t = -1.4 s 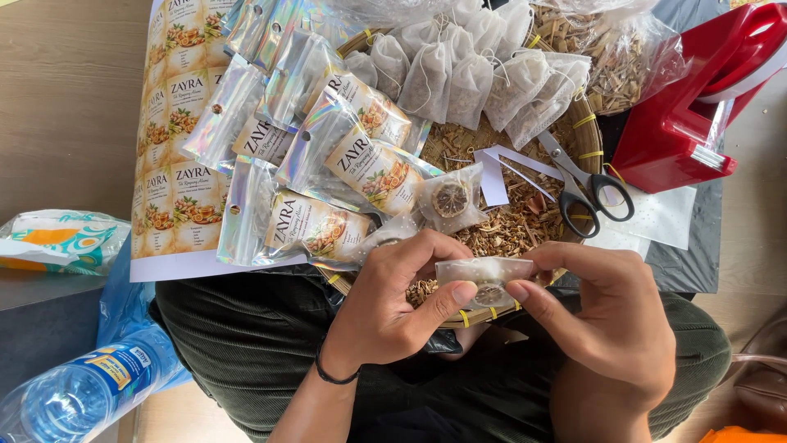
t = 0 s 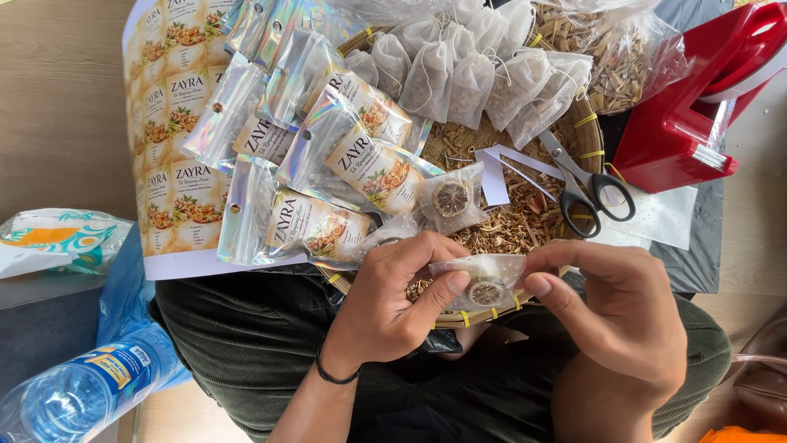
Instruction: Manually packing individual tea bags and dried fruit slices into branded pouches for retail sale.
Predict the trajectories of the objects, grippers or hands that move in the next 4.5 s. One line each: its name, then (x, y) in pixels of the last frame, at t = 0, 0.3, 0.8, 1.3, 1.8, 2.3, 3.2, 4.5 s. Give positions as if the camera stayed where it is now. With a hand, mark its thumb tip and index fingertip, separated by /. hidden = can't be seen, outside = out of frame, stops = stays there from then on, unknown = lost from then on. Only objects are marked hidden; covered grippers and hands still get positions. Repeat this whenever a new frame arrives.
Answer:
right hand: (530, 277)/(526, 275) (515, 274)/(519, 276) (515, 271)/(518, 273) (520, 263)/(519, 270) (526, 262)/(519, 270) (523, 263)/(516, 262) (543, 264)/(550, 274) (526, 275)/(527, 272)

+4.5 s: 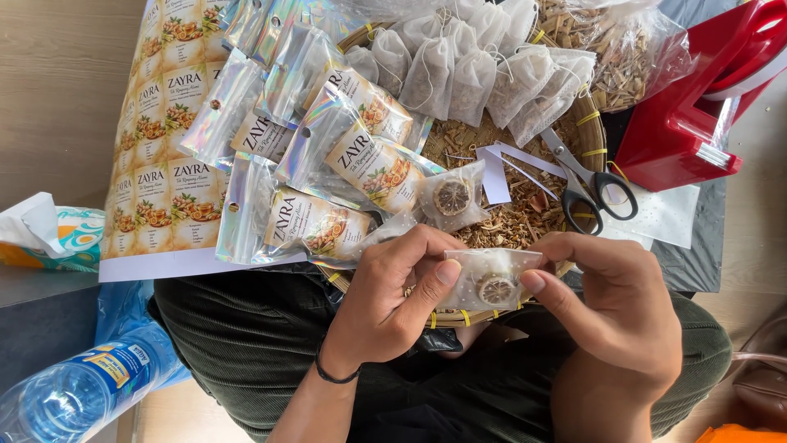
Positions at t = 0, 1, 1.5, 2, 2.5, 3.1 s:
clear sachet with tea bag and dried citrus slice: (488, 279) (485, 279) (485, 273) (487, 267) (515, 208) (422, 200)
left hand: (454, 266)/(461, 266) (447, 260)/(440, 276) (448, 259)/(454, 265) (450, 260)/(453, 262) (473, 329)/(421, 327) (458, 364)/(410, 342)
right hand: (528, 274)/(529, 271) (522, 263)/(523, 274) (525, 253)/(517, 255) (504, 297)/(508, 236) (516, 236)/(550, 186) (445, 217)/(459, 149)

